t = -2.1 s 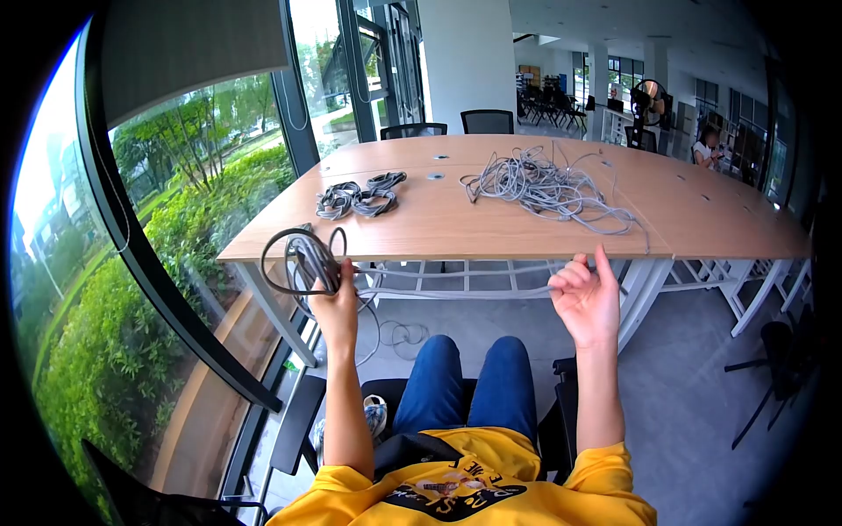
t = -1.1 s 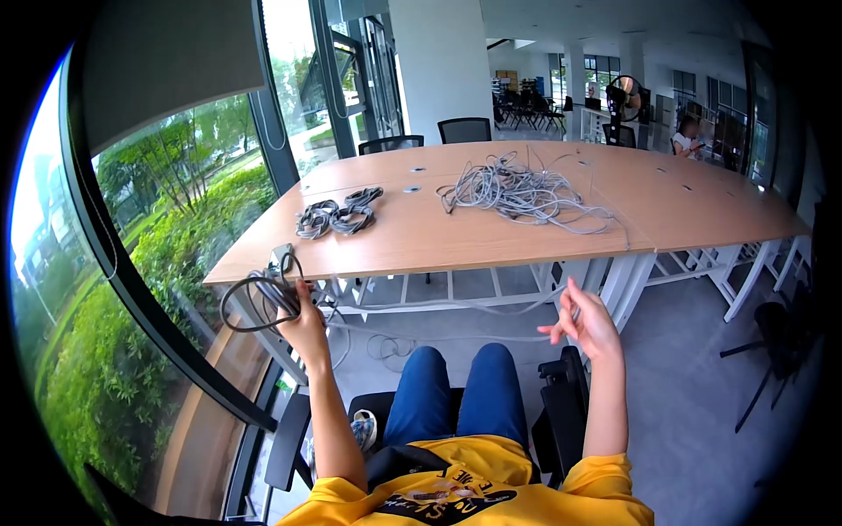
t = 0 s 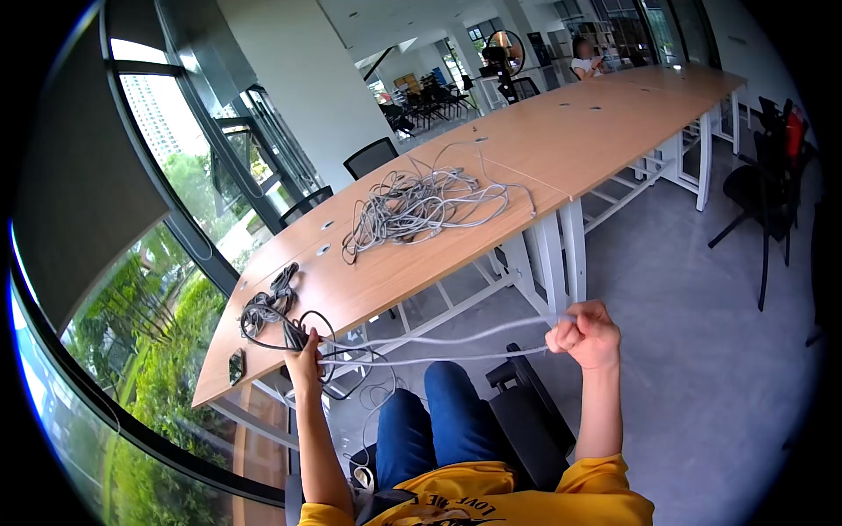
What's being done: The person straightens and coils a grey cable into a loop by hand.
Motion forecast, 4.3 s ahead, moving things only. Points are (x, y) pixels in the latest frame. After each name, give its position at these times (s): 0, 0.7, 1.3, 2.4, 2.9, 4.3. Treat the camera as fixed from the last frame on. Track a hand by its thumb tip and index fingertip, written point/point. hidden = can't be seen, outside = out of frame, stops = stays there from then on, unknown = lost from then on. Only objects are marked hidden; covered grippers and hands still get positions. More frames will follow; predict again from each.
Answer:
grey cable: (292, 337) (287, 354) (271, 365) (329, 365) (332, 361) (305, 417)
left hand: (312, 329)/(318, 342) (282, 338)/(297, 348) (257, 349)/(276, 368) (297, 352)/(313, 375) (296, 355)/(310, 379) (258, 401)/(291, 409)
right hand: (587, 318)/(572, 342) (614, 183)/(602, 191) (543, 278)/(557, 272) (413, 305)/(416, 314) (449, 308)/(465, 301) (309, 397)/(301, 357)

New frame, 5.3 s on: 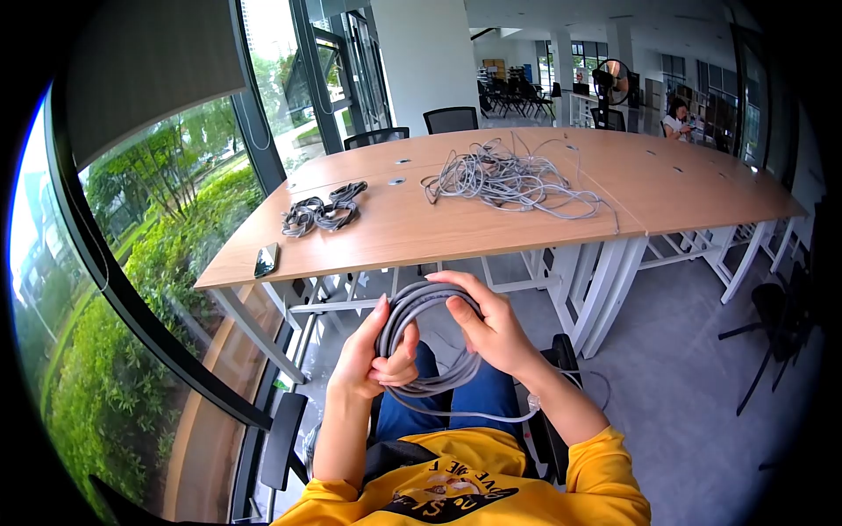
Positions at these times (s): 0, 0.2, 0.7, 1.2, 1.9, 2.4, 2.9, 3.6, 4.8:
grey cable: (429, 338) (438, 339) (443, 341) (440, 335) (444, 336) (443, 345) (450, 347) (466, 346) (459, 349)
left hand: (373, 296)/(406, 351) (392, 299)/(407, 354) (385, 296)/(403, 352) (389, 286)/(404, 340) (408, 336)/(459, 368) (432, 355)/(476, 373) (435, 364)/(472, 386) stops
right hand: (446, 305)/(438, 281) (461, 296)/(454, 299) (472, 284)/(471, 331) (465, 271)/(474, 322) (471, 283)/(471, 316) (465, 297)/(471, 325) (473, 303)/(479, 324) (478, 304)/(484, 329) (475, 307)/(483, 331)

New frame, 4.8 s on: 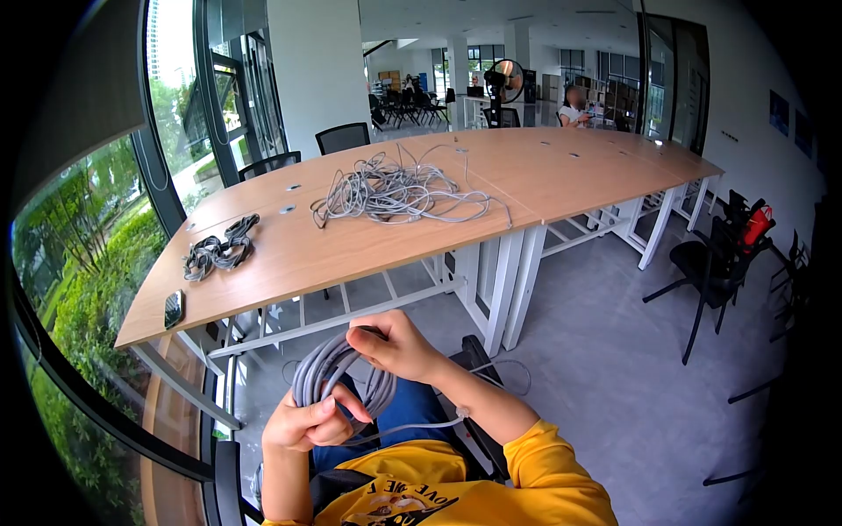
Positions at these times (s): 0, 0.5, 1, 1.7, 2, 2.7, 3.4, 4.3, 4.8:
grey cable: (342, 377) (343, 377) (343, 359) (350, 250) (347, 246) (349, 257) stops
left hand: (323, 399)/(364, 417) (323, 398)/(365, 416) (322, 375)/(360, 397) (330, 238)/(346, 251) (325, 233)/(337, 239) (324, 244)/(337, 244) stops
right hand: (347, 334)/(367, 355) (349, 333)/(374, 356) (351, 319)/(371, 339) (357, 215)/(357, 235) (349, 211)/(358, 237) (348, 226)/(359, 247) stops

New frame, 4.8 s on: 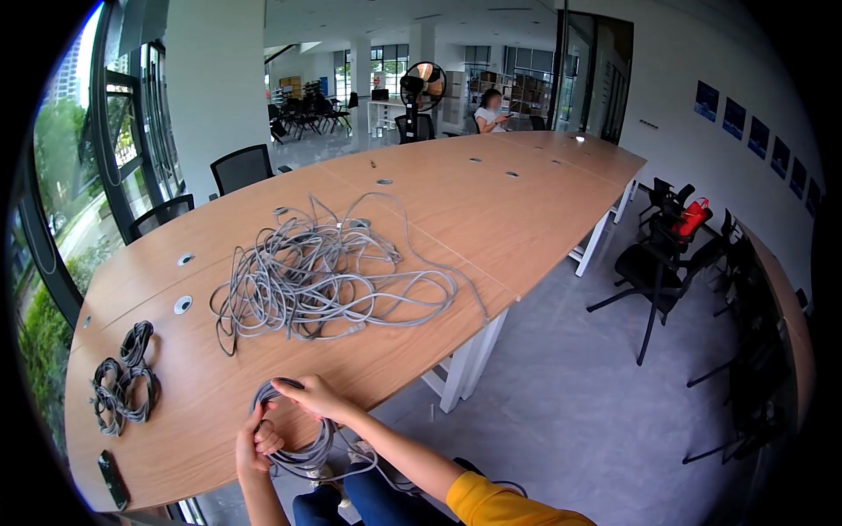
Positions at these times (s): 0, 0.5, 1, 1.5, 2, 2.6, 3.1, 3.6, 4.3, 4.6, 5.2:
grey cable: (293, 426) (292, 426) (293, 427) (295, 438) (297, 492) (293, 514) (244, 507) (229, 515) outside outside outside
right hand: (277, 381)/(300, 403) (278, 382)/(300, 403) (277, 382)/(300, 403) (281, 395)/(303, 415) (281, 451)/(278, 449) (286, 476)/(293, 480) (313, 484)/(314, 493) (350, 441)/(355, 451) (505, 520)/(533, 523) outside outside

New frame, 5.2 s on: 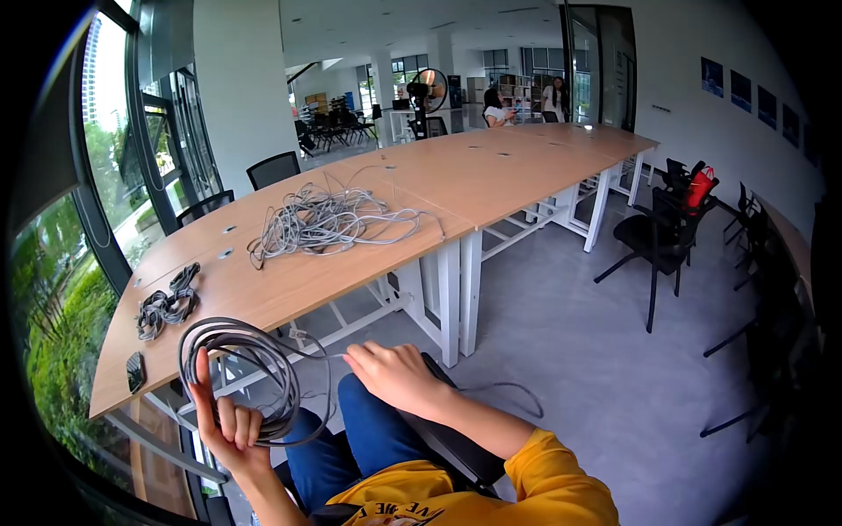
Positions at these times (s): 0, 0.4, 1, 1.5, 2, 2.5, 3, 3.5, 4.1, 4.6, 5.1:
grey cable: (246, 380) (247, 377) (264, 388) (261, 395) (188, 380) (175, 373) (213, 369) (260, 359) (229, 375) (220, 376) (255, 380)
left hand: (187, 392)/(197, 352) (186, 392)/(196, 349) (208, 391)/(231, 358) (207, 399)/(236, 362) (143, 404)/(138, 355) (153, 382)/(144, 347) (208, 356)/(230, 366) (285, 354)/(291, 377) (200, 348)/(211, 369) (219, 353)/(233, 372) (299, 364)/(294, 380)
right hand: (353, 362)/(361, 358) (341, 373)/(343, 364) (320, 350)/(317, 355) (316, 357)/(320, 348) (320, 398)/(322, 411) (325, 398)/(324, 390) (310, 403)/(299, 395) (298, 393)/(293, 379) (332, 395)/(323, 404) (335, 303)/(327, 319) (306, 312)/(298, 331)

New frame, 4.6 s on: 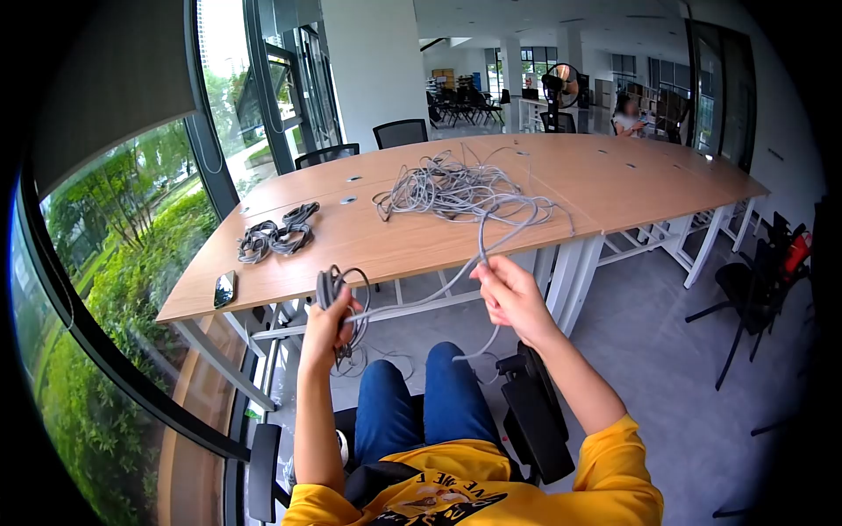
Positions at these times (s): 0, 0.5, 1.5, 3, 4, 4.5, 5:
grey cable: (342, 309) (376, 322) (399, 356) (401, 346) (418, 331) (405, 332) (403, 333)
left hand: (344, 287)/(353, 309) (422, 317)/(409, 331) (383, 371)/(388, 383) (341, 314)/(358, 353) (381, 301)/(390, 322) (343, 286)/(367, 330) unknown
right hand: (489, 265)/(473, 278) (456, 267)/(443, 284) (529, 225)/(540, 231) (433, 280)/(442, 265) (427, 291)/(442, 309) (404, 319)/(428, 331) (402, 317)/(422, 329)

